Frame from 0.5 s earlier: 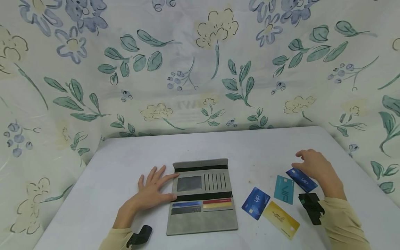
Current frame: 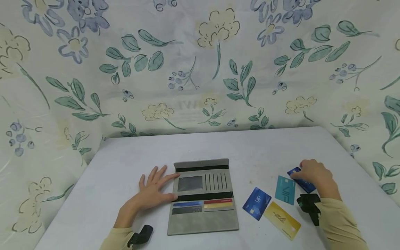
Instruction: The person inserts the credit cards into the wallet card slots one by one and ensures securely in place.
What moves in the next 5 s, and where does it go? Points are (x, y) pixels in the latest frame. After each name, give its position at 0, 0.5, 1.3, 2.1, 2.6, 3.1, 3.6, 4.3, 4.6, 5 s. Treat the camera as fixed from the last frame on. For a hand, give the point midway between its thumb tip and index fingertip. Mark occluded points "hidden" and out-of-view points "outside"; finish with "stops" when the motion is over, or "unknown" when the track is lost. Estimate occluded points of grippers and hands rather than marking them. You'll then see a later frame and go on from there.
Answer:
dark blue credit card: (302, 179) (302, 179) (301, 176) (283, 163) (255, 169) (240, 175) (224, 186) (216, 202) stops
right hand: (286, 171) (286, 171) (288, 166) (268, 154) (241, 160) (226, 166) (209, 180) (199, 193) (199, 195) (199, 198)

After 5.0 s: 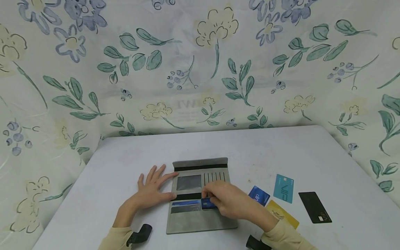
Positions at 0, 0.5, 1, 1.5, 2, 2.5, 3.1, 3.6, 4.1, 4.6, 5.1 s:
right hand: (197, 197) (197, 195) (198, 193) (198, 192) (198, 193) (199, 200) (200, 198) (201, 201) (199, 215) stops

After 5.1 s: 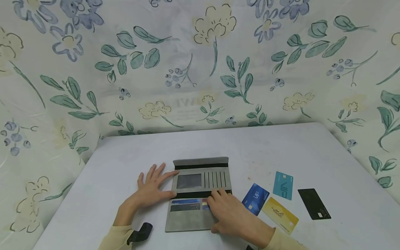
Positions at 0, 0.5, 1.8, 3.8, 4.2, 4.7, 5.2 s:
teal VIP card: (283, 185) (283, 185) (283, 185) (269, 166) (264, 162) (248, 165) (233, 172)
right hand: (199, 215) (200, 214) (263, 176) (263, 157) (258, 152) (243, 156) (227, 162)

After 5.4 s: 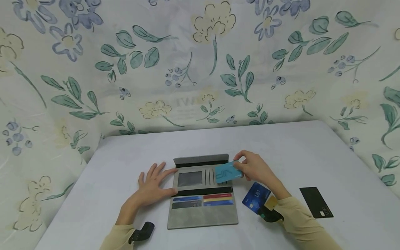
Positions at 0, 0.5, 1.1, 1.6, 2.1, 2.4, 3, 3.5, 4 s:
teal VIP card: (229, 172) (215, 173) (216, 174) (213, 176) (211, 176) (208, 177) (204, 177) stops
right hand: (224, 162) (211, 163) (212, 165) (209, 171) (210, 175) (207, 175) (204, 175) (200, 179) (202, 175)

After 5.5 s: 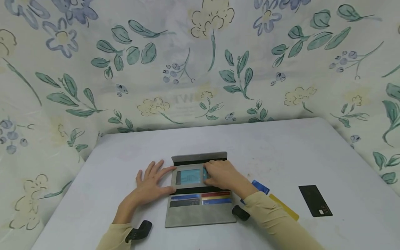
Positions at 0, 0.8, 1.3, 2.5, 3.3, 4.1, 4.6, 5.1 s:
blue UP credit card: (256, 192) (256, 192) (256, 192) (250, 191) (251, 186) (249, 182) (249, 182) (248, 179)
right hand: (195, 174) (206, 182) (232, 190) (240, 186) (242, 183) (241, 176) (241, 174) (240, 170)

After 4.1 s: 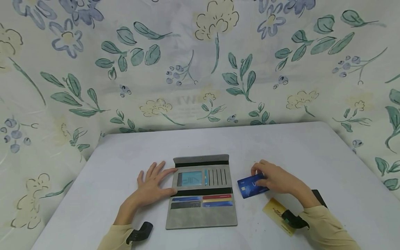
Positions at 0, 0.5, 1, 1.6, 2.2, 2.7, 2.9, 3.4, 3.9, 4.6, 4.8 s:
blue UP credit card: (253, 185) (253, 185) (251, 181) (231, 171) (224, 171) (222, 172) (221, 173) stops
right hand: (243, 179) (242, 177) (241, 172) (223, 164) (216, 165) (214, 166) (213, 167) (213, 167) (213, 170) stops

